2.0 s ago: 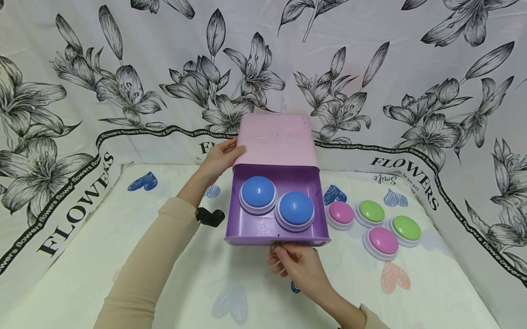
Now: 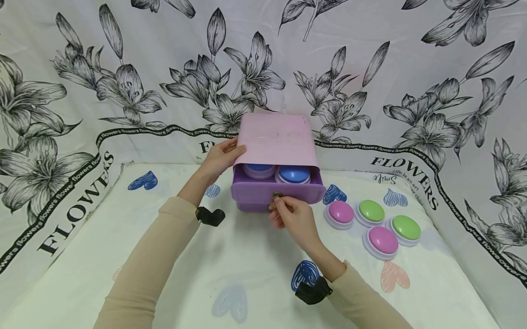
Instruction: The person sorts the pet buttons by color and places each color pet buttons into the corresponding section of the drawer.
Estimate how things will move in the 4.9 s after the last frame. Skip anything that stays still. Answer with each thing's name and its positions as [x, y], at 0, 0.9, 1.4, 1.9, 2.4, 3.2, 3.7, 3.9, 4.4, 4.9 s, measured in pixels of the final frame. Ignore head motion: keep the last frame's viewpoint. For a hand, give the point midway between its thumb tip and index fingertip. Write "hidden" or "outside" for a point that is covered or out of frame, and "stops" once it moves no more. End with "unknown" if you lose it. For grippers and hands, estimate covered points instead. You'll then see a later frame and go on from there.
purple plastic drawer: [277, 188] [276, 177] [276, 173] stops
right hand: [267, 204] [264, 189] [264, 183] [264, 181] [263, 181] [275, 199] [268, 201] [264, 201] stops

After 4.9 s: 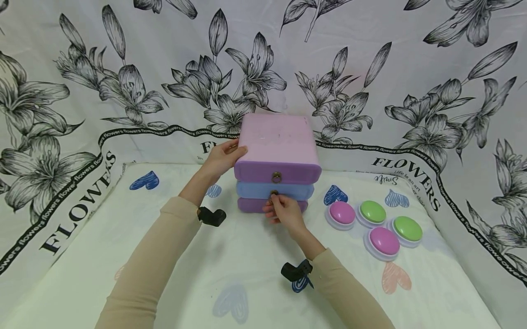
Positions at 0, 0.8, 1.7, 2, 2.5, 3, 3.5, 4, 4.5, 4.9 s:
blue plastic drawer: [274, 191] [275, 192] [275, 196] [275, 199] [276, 202] [275, 207] [275, 211] [274, 215] [275, 218] [274, 219]
right hand: [263, 200] [264, 203] [264, 208] [264, 212] [266, 220] [265, 230] [265, 240] [265, 251] [266, 260] [265, 265]

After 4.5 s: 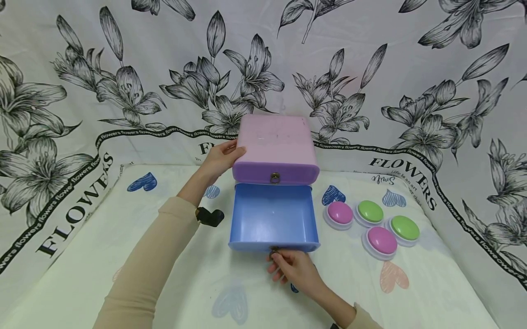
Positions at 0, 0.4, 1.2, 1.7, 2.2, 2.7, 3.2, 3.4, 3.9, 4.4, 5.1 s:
right hand: [264, 260] [263, 265] [263, 272] [264, 274] [280, 272] [307, 269] [355, 242] [373, 238] [387, 241] [383, 242] [380, 242]

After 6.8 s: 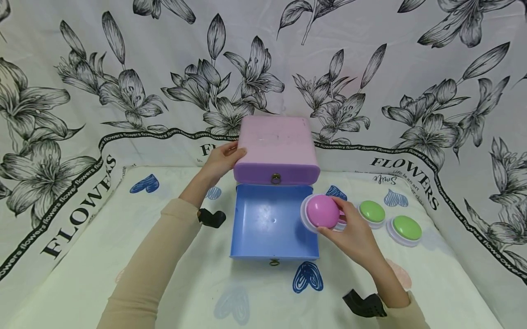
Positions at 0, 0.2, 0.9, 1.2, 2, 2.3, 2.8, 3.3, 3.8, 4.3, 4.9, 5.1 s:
pink pet button: [321, 212] [308, 213] [270, 220] [262, 220] [256, 219] stops
right hand: [320, 215] [307, 215] [267, 222] [258, 220] [251, 220] [252, 220] [251, 220] [258, 213] [289, 200] [325, 194] [338, 205] [339, 209]

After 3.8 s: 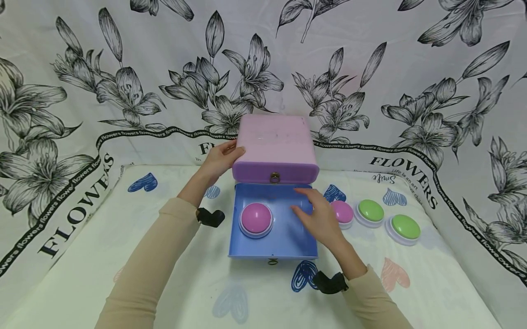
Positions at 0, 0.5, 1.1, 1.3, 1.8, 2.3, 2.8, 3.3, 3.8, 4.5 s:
pink pet button: [340, 213] [340, 213] [339, 213] [339, 213] [338, 213] [339, 213] [338, 208] [337, 202] [324, 201] [293, 217]
right hand: [288, 200] [324, 193] [337, 205] [338, 208] [337, 211] [338, 211] [336, 206] [335, 201] [320, 201] [288, 218]

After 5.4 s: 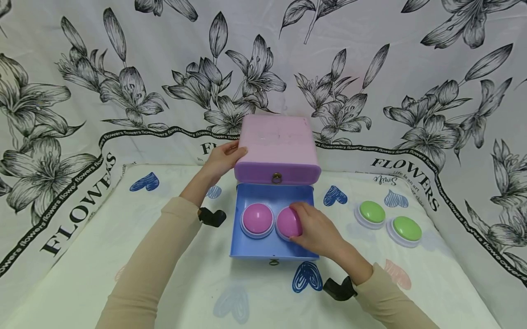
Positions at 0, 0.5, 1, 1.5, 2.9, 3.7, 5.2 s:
pink pet button: [291, 223] [291, 223] [291, 225] [290, 229] [291, 235] stops
right hand: [284, 225] [284, 225] [282, 225] [280, 229] [274, 267] [271, 285] [263, 271]

